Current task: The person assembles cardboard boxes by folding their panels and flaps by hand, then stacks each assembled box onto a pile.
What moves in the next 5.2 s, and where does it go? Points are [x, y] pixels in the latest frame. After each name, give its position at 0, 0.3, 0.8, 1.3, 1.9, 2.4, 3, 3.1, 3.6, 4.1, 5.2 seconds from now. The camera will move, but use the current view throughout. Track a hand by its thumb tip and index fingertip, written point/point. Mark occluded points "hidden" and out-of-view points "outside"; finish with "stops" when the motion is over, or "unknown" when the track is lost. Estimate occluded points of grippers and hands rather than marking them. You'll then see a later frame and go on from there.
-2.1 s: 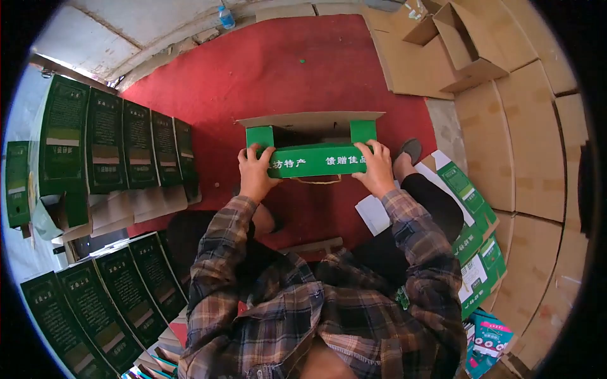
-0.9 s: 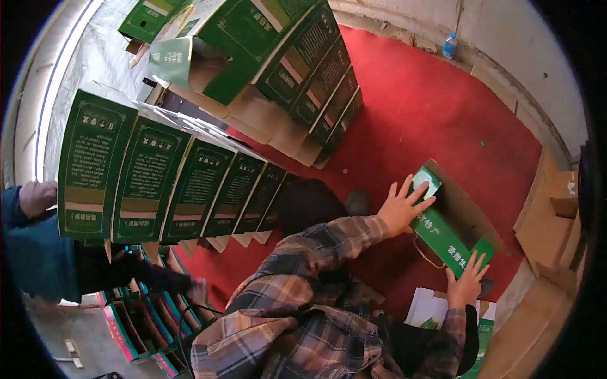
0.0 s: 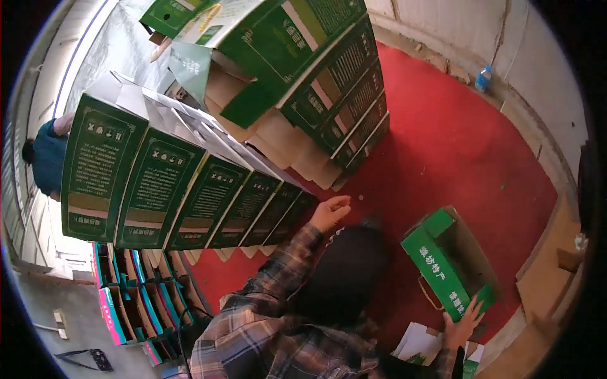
green and white gift box: [449, 262] [451, 266] [465, 260] [466, 255] [480, 217] hidden outside outside outside [223, 9] [156, 12]
stack of green gift boxes: [303, 95] [303, 95] [303, 95] [303, 95] [303, 95] [303, 95] [303, 95] [303, 95] [303, 95] [303, 95] [285, 73]
left hand: [348, 208]/[349, 196] [363, 211]/[364, 199] [427, 263]/[450, 250] [426, 257]/[447, 248] [452, 241]/[452, 204] unknown
right hand: [448, 319]/[480, 295] [447, 319]/[478, 297] [452, 312]/[482, 291] [450, 315]/[482, 292] [501, 318]/[521, 306] [494, 318]/[511, 305] [483, 314]/[499, 300] [481, 314]/[498, 300] [478, 312]/[494, 297] [490, 331]/[505, 312] [478, 297]/[487, 285]

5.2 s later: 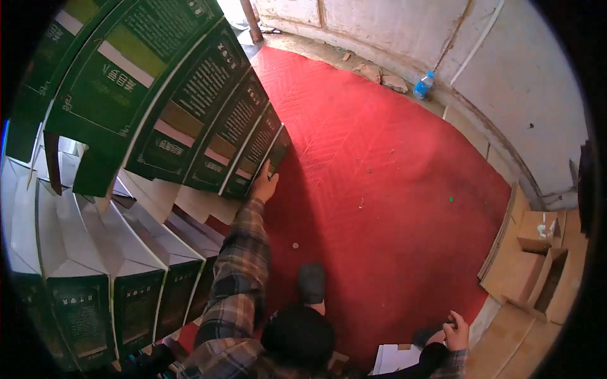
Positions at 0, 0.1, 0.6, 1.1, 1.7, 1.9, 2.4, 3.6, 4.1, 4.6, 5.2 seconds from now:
stack of green gift boxes: [185, 118] [181, 111] [158, 110] [156, 114] [147, 159] [147, 159] [147, 159] [147, 159] [153, 133] [172, 126] [155, 126]
stack of green gift boxes: [104, 284] [104, 284] [104, 284] [104, 284] [104, 284] [120, 289] [108, 267] [106, 236] stops
left hand: [278, 175]/[268, 159] [270, 170]/[261, 155] [245, 153]/[234, 140] [245, 154]/[223, 144] [257, 290]/[242, 277] [235, 292]/[224, 278] [212, 274]/[206, 265] [215, 217]/[206, 204] [226, 170]/[215, 160] [224, 170]/[211, 163] [262, 263]/[265, 252]
right hand: [445, 327]/[452, 313] [445, 325]/[452, 311] [441, 314]/[446, 301] [439, 313]/[443, 300] [438, 323]/[442, 308] [438, 324]/[441, 310] [441, 320]/[445, 309] [467, 327]/[474, 315] [468, 327]/[474, 316] [476, 338]/[482, 328] outside/[419, 377]

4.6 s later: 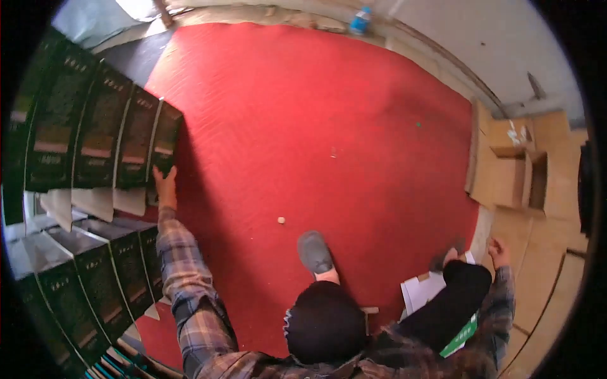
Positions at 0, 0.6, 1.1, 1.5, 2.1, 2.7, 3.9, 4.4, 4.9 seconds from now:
stack of green gift boxes: [100, 137] [78, 146] stops
green and white gift box: [425, 292] [425, 292] [466, 317] [457, 317] [487, 321] [547, 303] [452, 254] [444, 264] [443, 272]
left hand: [173, 167]/[157, 165] [252, 251]/[249, 238] [476, 313]/[491, 287] [447, 284]/[455, 270] [456, 283]/[465, 267] [452, 264]/[454, 240] [409, 271]/[415, 251] [407, 280]/[414, 262] [417, 288]/[422, 268]
right hand: [489, 248]/[492, 238] [445, 309]/[448, 302] [423, 337]/[437, 321] [418, 325]/[423, 316] [473, 330]/[472, 328] [544, 321]/[549, 315] [514, 255]/[513, 242] [504, 269]/[504, 264] [502, 274]/[497, 276]

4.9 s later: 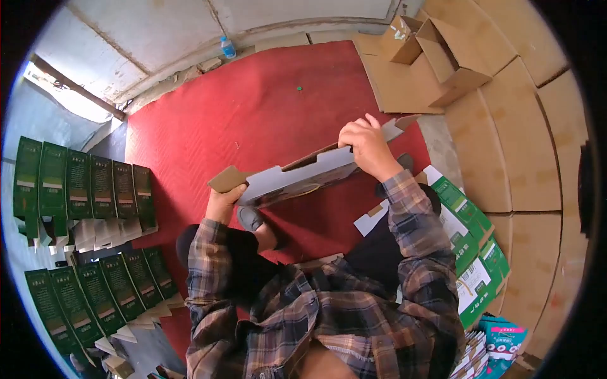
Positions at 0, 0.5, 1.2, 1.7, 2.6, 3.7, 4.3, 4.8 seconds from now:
left hand: [242, 187]/[239, 172] [246, 193]/[240, 173] [229, 180]/[223, 168] [211, 170]/[208, 163] [292, 184]/[278, 155] [268, 204]/[255, 170] [258, 205]/[252, 179] [270, 232]/[249, 177]
right hand: [353, 140]/[346, 145] [371, 131]/[372, 111] [371, 148]/[388, 122] [380, 160]/[386, 128] [378, 161]/[380, 145] [380, 159]/[382, 144] [356, 170]/[351, 149] [357, 169]/[351, 148]

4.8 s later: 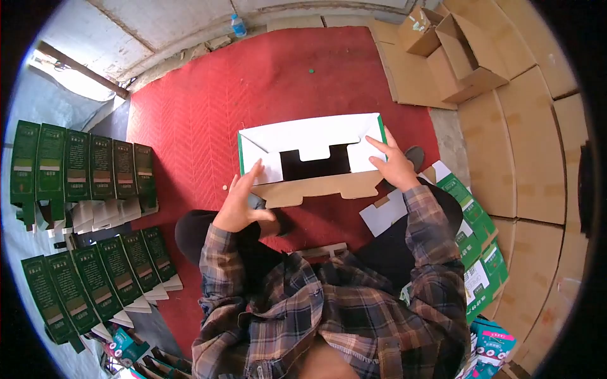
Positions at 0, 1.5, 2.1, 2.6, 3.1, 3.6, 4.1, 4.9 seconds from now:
green and white gift box: [313, 159] [312, 156] [317, 179] [314, 148] [315, 160] [319, 167] [315, 164] [314, 165]
left hand: [277, 222]/[257, 161] [286, 189]/[284, 167] [240, 162]/[259, 166] [232, 161]/[241, 154] [244, 170]/[251, 166] [257, 178]/[251, 161] [268, 190]/[261, 167] [271, 185]/[264, 169]
right hand: [372, 159]/[367, 137] [358, 179]/[356, 156] [385, 159]/[379, 163] [389, 149]/[386, 147] [379, 167]/[377, 161] [383, 163]/[379, 152] [377, 150]/[373, 150] [367, 188]/[365, 156]

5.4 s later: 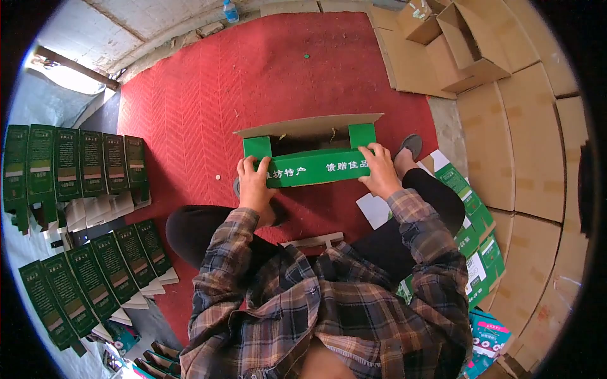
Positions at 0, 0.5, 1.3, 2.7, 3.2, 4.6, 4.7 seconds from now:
green and white gift box: [310, 153] [310, 154] [305, 149] [183, 234] [178, 239] hidden hidden
green and white gift box: [465, 196] [465, 196] [465, 196] [465, 196] [465, 196] [439, 226] [439, 227]
left hand: [272, 188]/[267, 157] [273, 187]/[272, 155] [283, 184]/[278, 153] [193, 257]/[198, 247] [189, 261]/[193, 252] [141, 165]/[132, 151] [184, 134]/[177, 116]
right hand: [363, 177]/[362, 149] [362, 178]/[357, 147] [361, 180]/[353, 144] [413, 134]/[409, 120] [466, 152]/[466, 139] [392, 241]/[397, 228] [392, 241]/[396, 229]

